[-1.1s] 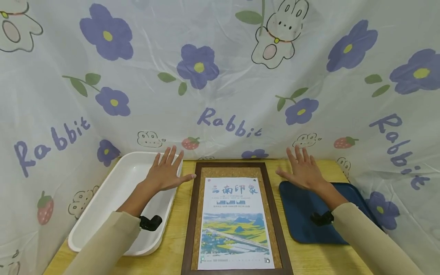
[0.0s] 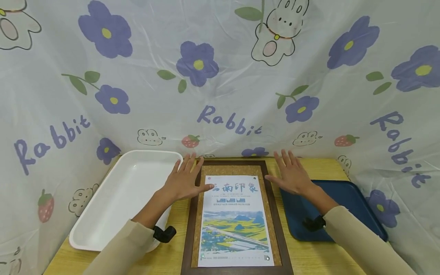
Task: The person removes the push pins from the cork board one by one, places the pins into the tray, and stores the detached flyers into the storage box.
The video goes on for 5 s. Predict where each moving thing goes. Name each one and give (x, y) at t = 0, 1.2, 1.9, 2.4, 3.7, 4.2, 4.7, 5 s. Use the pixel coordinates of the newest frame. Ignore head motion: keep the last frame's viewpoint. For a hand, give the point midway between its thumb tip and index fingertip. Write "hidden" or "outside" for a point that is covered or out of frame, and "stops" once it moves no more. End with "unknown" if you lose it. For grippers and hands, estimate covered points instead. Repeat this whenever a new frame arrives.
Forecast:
left hand: (201, 171) (211, 189) unknown
right hand: (264, 164) (252, 168) (250, 175) stops

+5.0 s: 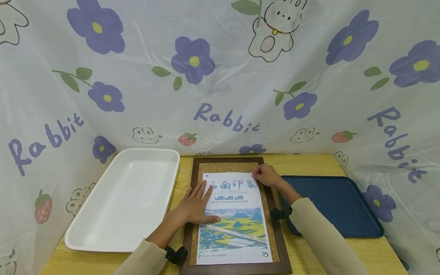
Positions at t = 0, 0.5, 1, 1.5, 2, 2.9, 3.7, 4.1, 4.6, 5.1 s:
dark push pin: (252, 175) (253, 175) (256, 174) (259, 174) (265, 174) (278, 179) (284, 182) (286, 184) (285, 184) hidden
right hand: (246, 175) (248, 174) (250, 173) (253, 173) (260, 174) (271, 177) (278, 181) (278, 183) (279, 183) (277, 178)

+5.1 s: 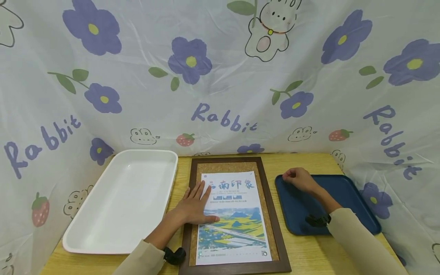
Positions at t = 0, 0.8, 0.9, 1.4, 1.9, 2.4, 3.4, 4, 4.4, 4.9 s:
right hand: (275, 177) (256, 173) (253, 173) (239, 173) (226, 173) (218, 173) (206, 175) (203, 175) stops

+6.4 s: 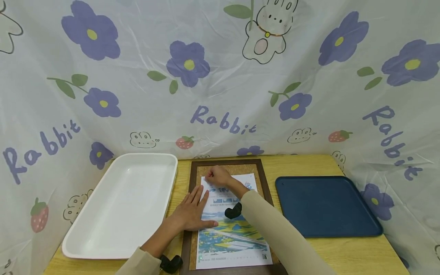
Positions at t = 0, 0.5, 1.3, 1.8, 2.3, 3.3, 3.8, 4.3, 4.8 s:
pink push pin: (206, 179) (205, 179) (206, 178) (208, 178) (213, 180) (227, 182) (234, 182) (242, 182) (252, 182)
right hand: (202, 179) (201, 179) (202, 177) (203, 177) (208, 179) (222, 180) (228, 180) (237, 181) (248, 181)

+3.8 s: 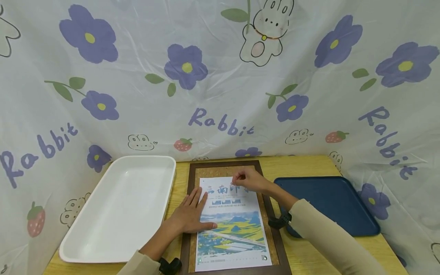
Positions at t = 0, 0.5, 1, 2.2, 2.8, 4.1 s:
pink push pin: (232, 183) (241, 183) (251, 184) (274, 185) (282, 185) (287, 188)
right hand: (227, 182) (236, 182) (246, 182) (267, 183) (275, 184) (280, 187)

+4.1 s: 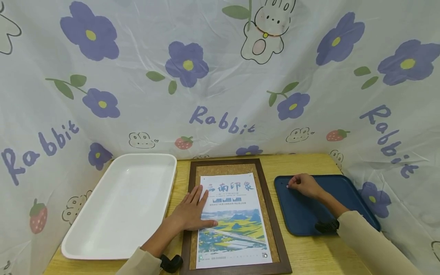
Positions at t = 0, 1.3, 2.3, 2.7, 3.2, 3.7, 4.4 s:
right hand: (281, 185) (259, 195) (253, 227) (256, 240) (257, 248) stops

